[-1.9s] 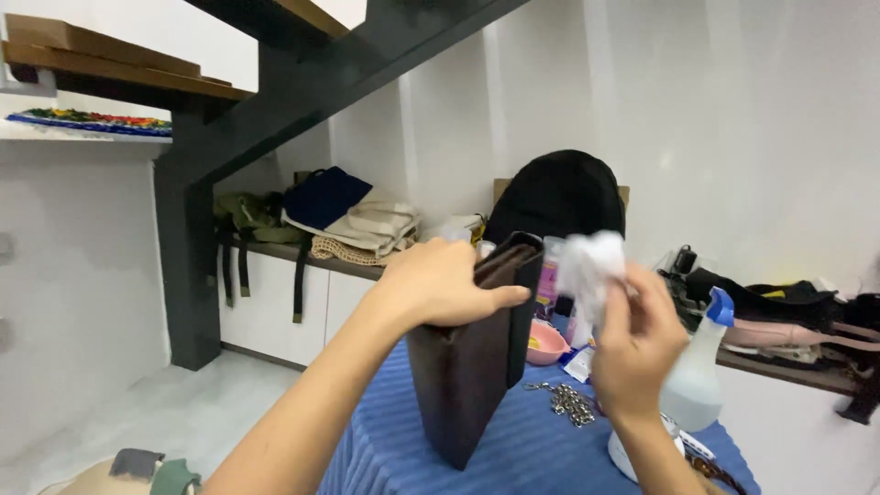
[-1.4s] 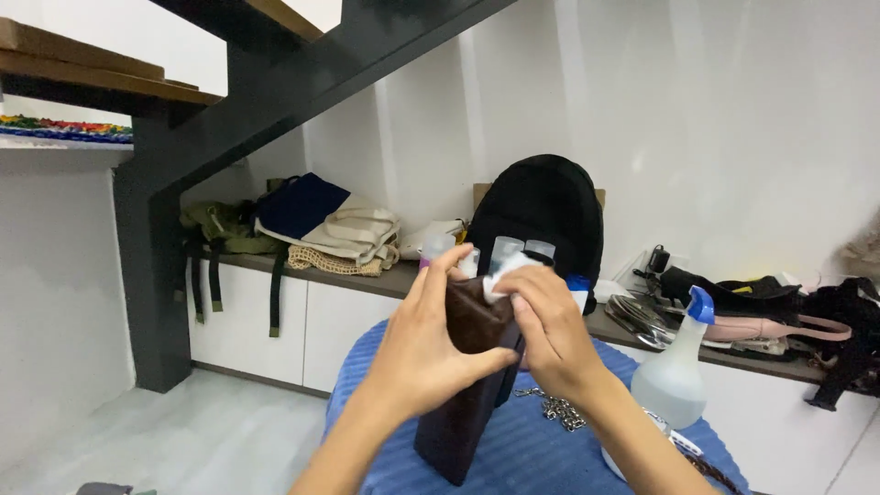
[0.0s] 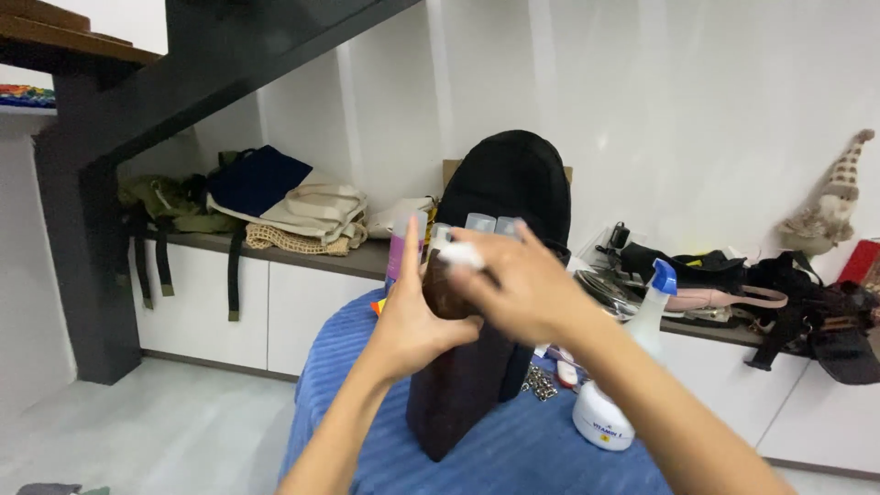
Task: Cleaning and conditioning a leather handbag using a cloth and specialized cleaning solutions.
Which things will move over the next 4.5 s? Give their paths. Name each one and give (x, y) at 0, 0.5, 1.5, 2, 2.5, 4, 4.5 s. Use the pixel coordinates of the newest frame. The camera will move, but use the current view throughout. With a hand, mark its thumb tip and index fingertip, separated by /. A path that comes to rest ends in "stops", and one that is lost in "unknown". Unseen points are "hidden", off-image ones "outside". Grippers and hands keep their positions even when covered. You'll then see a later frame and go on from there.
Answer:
brown and black monogram leather handbag: (467, 364) (500, 367) (458, 390) (479, 392) (448, 390) (411, 407) (411, 407)
white wet wipe: (461, 256) (501, 257) (519, 329) (360, 332) (518, 318) (467, 350) (452, 348)
left hand: (490, 334)/(419, 219) (519, 411)/(485, 260) (439, 412)/(433, 315) (367, 388)/(376, 257) (405, 392)/(392, 261) (474, 351)/(477, 327) (409, 268)/(412, 298)
right hand: (449, 275)/(451, 255) (495, 248)/(484, 299) (506, 324)/(501, 321) (338, 360)/(368, 309) (480, 330)/(522, 301) (484, 329)/(468, 339) (489, 328)/(484, 334)

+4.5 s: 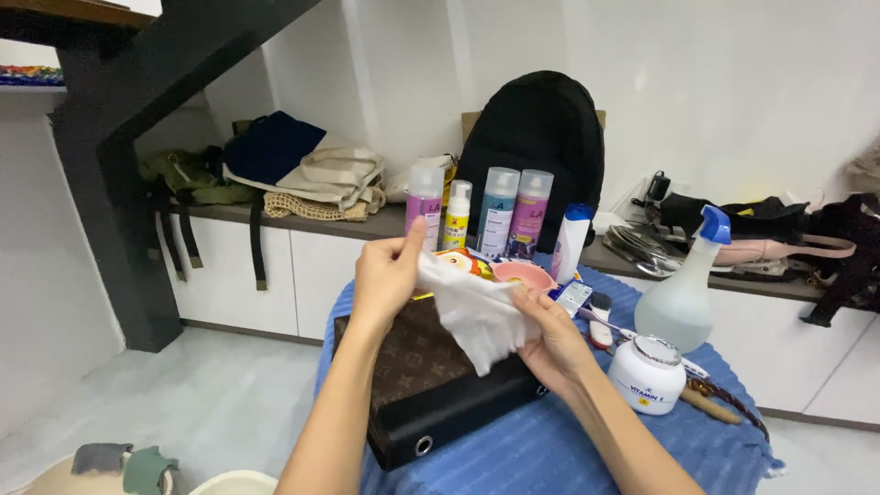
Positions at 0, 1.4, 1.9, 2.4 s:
white wet wipe: (476, 311) outside outside outside
left hand: (425, 227)/(431, 260) outside outside outside
right hand: (515, 289)/(510, 295) (462, 346)/(466, 346) unknown

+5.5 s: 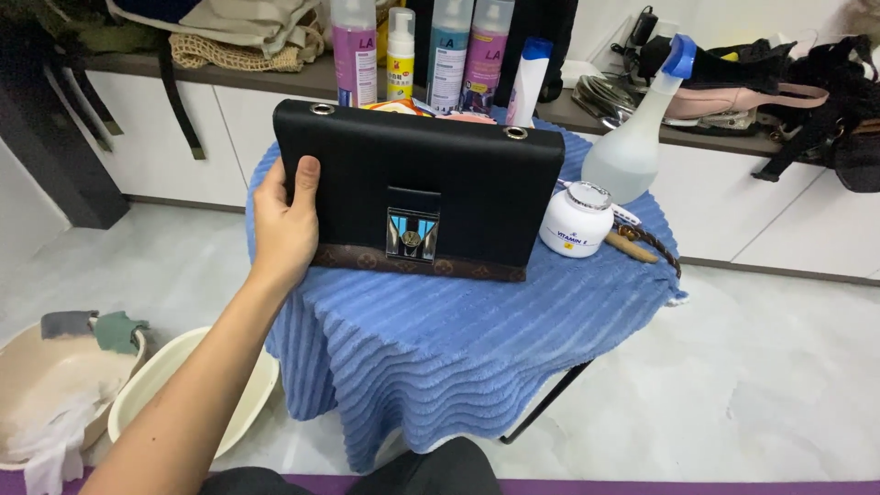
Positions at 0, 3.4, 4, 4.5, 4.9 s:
brown and black monogram leather handbag: (417, 190) (518, 208) (413, 255) stops
pink and grey cloth: hidden (123, 263) (312, 164) (520, 106) (399, 212)
left hand: (308, 147)/(324, 173) (204, 215)/(176, 182) (367, 104)/(400, 71) (376, 117)/(364, 91) (310, 148)/(337, 157)

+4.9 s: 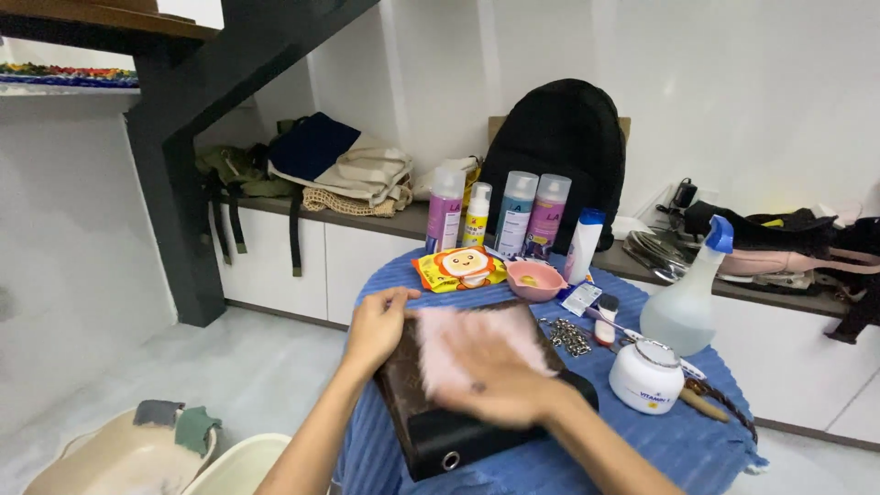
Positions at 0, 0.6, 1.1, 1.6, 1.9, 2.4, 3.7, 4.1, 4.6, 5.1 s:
brown and black monogram leather handbag: (474, 385) (480, 384) (477, 375) (485, 369) (478, 378) (480, 370) (475, 382) (482, 387) (503, 346) (508, 353)
pink and grey cloth: (474, 349) (472, 387) (411, 367) (426, 387) (494, 401) (419, 393) (552, 370) (602, 381) (512, 225) (624, 295)
left hand: (404, 289)/(422, 296) (406, 297)/(422, 306) (368, 288)/(392, 281) (411, 312)/(424, 309) (409, 314)/(423, 315) (410, 312)/(423, 312) (410, 315)/(419, 309) (412, 484)/(458, 409) (454, 292)/(455, 297) (456, 309)/(455, 300)
right hand: (443, 394)/(449, 329) (444, 437)/(444, 398) (367, 451)/(371, 357) (410, 454)/(396, 382) (487, 432)/(469, 407) (384, 460)/(377, 399) (574, 385)/(554, 370) (625, 369)/(608, 395) (523, 285)/(508, 269) (555, 286)/(566, 302)

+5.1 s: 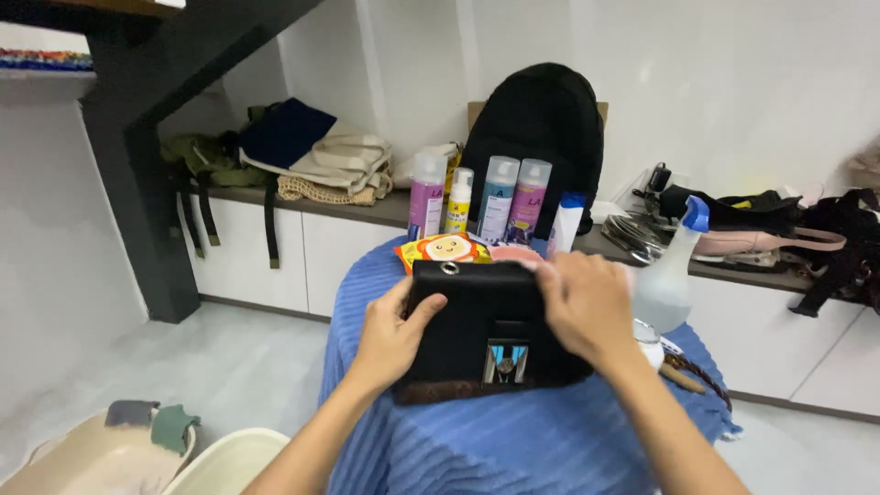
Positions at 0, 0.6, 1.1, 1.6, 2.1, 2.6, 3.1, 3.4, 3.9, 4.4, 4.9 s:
brown and black monogram leather handbag: (492, 333) (497, 318) (487, 367) (482, 383) (470, 386) (475, 383) (482, 384) (486, 384) (487, 389) (489, 388) (472, 390)
pink and grey cloth: (605, 272) hidden hidden (574, 398) (490, 377) (516, 407) (502, 345) (474, 302) (478, 358) (601, 397) (570, 421)
left hand: (441, 291)/(438, 283) (418, 354)/(396, 272) (431, 263)/(417, 231) (447, 302)/(435, 279) (443, 302)/(440, 288) (441, 311)/(439, 291) (445, 315)/(439, 294) (445, 309)/(432, 286) (423, 305)/(432, 278) (449, 311)/(402, 286) (432, 322)/(407, 284)
right hand: (538, 266)/(548, 281) (570, 243)/(575, 278) (544, 329)/(564, 358) (550, 351)/(579, 389) (474, 432)/(460, 369) (518, 431)/(483, 391) (505, 349)/(491, 314) (448, 294)/(446, 281) (482, 378)/(449, 356) (606, 392)/(621, 429) (540, 466)/(524, 393)

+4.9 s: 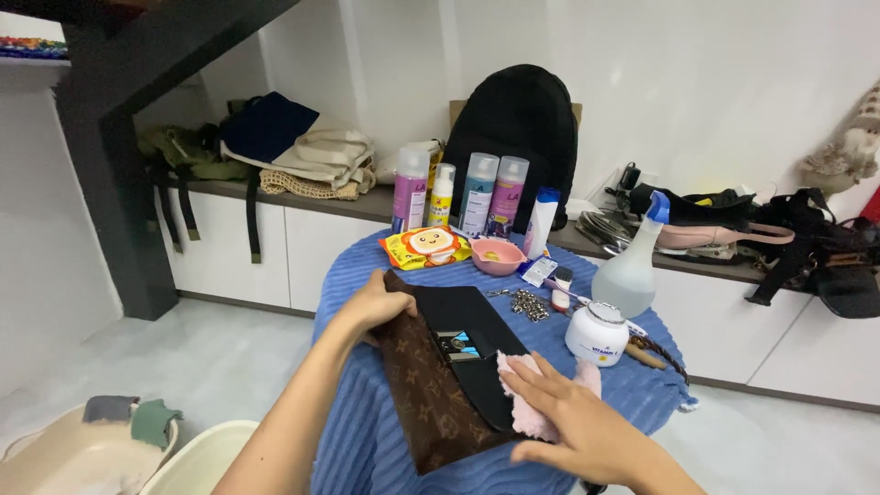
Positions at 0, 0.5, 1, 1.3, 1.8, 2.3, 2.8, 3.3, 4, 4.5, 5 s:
brown and black monogram leather handbag: (451, 374) (429, 331) (411, 344) (414, 343) (418, 344) (411, 344) (415, 341) (413, 345) (407, 345) (411, 349) (415, 349)
pink and grey cloth: (539, 396) (545, 400) (508, 319) (484, 331) (468, 291) (506, 359) (492, 293) (513, 333) (470, 292) (494, 360) (480, 303)
left hand: (413, 311)/(390, 277) (355, 272)/(335, 227) (342, 280)/(329, 243) (344, 285)/(333, 247) (347, 285)/(325, 249) (336, 288)/(334, 246) (340, 287)/(331, 246) (340, 289)/(326, 253) (337, 290)/(319, 252) (337, 294)/(316, 258) (343, 293)/(323, 259)
right hand: (511, 436)/(498, 373) (541, 342)/(537, 350) (487, 361)/(477, 323) (453, 333)/(434, 317) (426, 302)/(418, 285) (460, 369)/(447, 340) (446, 284)/(448, 275) (469, 340)/(462, 320) (408, 291)/(408, 286) (446, 386)/(420, 374) (429, 286)/(425, 264)

